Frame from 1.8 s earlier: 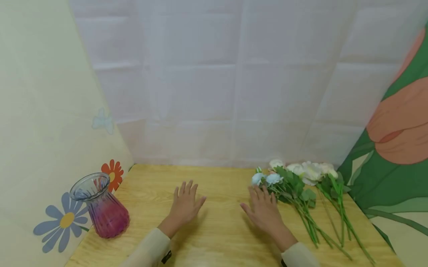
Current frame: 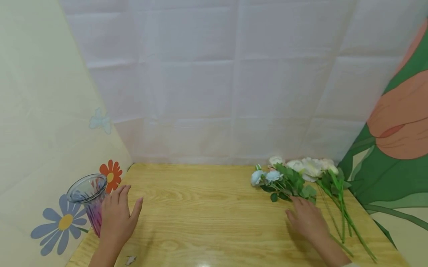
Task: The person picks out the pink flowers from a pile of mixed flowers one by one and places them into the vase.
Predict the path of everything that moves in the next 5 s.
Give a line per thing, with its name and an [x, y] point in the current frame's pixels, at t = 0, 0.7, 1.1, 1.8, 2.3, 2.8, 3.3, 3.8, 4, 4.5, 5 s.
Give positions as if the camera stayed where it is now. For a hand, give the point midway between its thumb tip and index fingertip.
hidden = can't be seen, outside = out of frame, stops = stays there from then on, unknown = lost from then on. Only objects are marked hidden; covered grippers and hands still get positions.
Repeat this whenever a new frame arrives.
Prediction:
pink and blue glass vase: [96, 208] [96, 208] [96, 208] [101, 210] [102, 210] [101, 210] [107, 210] [111, 210] [114, 210] [122, 211] [129, 211]
light blue flower stem: [287, 194] [287, 194] [287, 194] [287, 194] [287, 194] [289, 195] [289, 194] [289, 193] [287, 192] [278, 190] [268, 190]
left hand: [143, 192] [114, 205] [92, 208] [95, 196] [106, 190] [105, 192] [110, 193] [116, 193] [119, 194] [126, 193] [135, 191]
right hand: [297, 205] [314, 211] [317, 214] [317, 219] [318, 221] [318, 222] [318, 222] [319, 219] [316, 217] [300, 211] [285, 209]

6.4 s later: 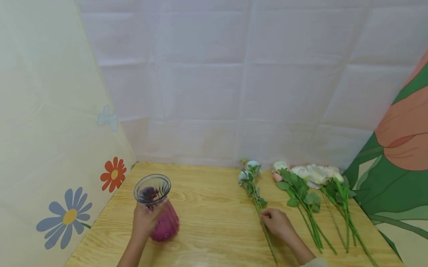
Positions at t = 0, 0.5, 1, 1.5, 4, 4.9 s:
pink and blue glass vase: [159, 211] [168, 212] [176, 213] [179, 215] [197, 224] [198, 224]
white rose with short stem: [312, 199] [312, 199] [312, 199] [312, 199] hidden [308, 186]
left hand: [169, 195] [178, 196] [187, 198] [191, 199] [211, 211] [211, 211]
right hand: [270, 216] [270, 213] [282, 210] [295, 210] unknown

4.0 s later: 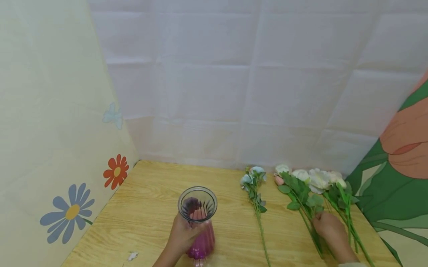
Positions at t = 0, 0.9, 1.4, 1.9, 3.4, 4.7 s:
pink and blue glass vase: [199, 224] [199, 225] [202, 226] [206, 229] stops
white rose with short stem: hidden [310, 190] [288, 188] [265, 189] [251, 195] [239, 198]
left hand: [212, 211] [213, 212] [216, 214] [220, 215] stops

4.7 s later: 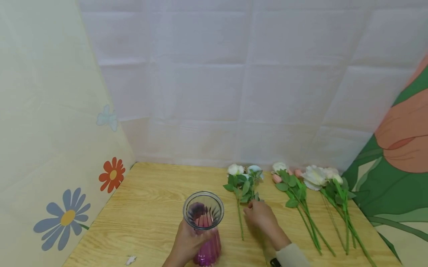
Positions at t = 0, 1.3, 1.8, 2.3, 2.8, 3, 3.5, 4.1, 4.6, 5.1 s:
white rose with long stem: [295, 195] [295, 195] [295, 195] [295, 195] [295, 194] [295, 194] [296, 190] [293, 183] [284, 182] [272, 182]

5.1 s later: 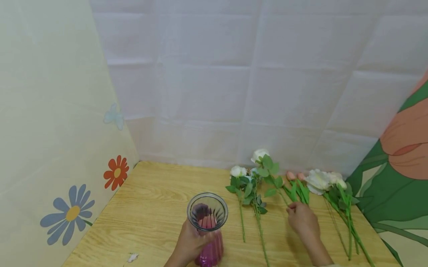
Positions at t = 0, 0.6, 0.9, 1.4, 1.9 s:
white rose with long stem: [275, 184] [263, 186] [261, 188] [261, 190] [260, 192]
right hand: [298, 208] [287, 209] [284, 211] [281, 213] [279, 217]

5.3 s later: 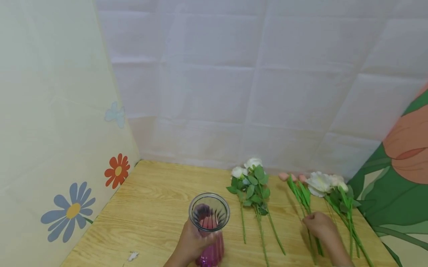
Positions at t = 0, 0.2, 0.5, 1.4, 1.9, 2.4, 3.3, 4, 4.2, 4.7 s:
pink tulip: hidden [302, 203] [303, 199] [300, 190] [294, 186] [289, 183] [279, 177] [276, 166] [276, 163] [277, 157]

